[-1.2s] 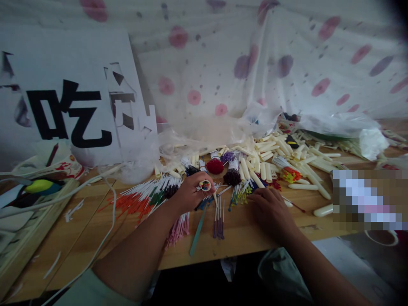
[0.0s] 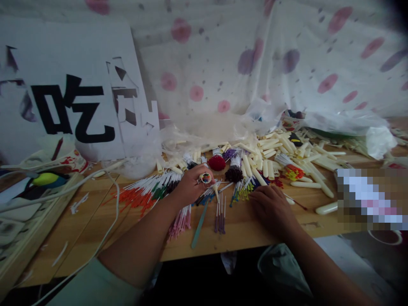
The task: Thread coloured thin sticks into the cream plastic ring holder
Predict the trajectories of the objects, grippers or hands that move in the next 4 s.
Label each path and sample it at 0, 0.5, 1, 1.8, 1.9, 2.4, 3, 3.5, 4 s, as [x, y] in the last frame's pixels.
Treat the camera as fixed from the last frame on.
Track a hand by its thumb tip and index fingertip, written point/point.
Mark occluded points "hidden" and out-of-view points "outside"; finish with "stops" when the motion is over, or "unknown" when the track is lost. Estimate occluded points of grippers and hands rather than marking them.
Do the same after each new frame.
cream plastic ring holder with coloured sticks: [206, 178] [206, 181] [195, 169] [192, 166] [197, 172] [201, 178] [199, 177] [200, 179] [200, 181]
left hand: [217, 180]/[212, 183] [217, 182]/[213, 185] [206, 170]/[202, 174] [206, 172]/[202, 173] [211, 177]/[205, 177] [216, 182]/[206, 183] [215, 178]/[206, 180] [216, 181]/[208, 183] [215, 179]/[210, 184]

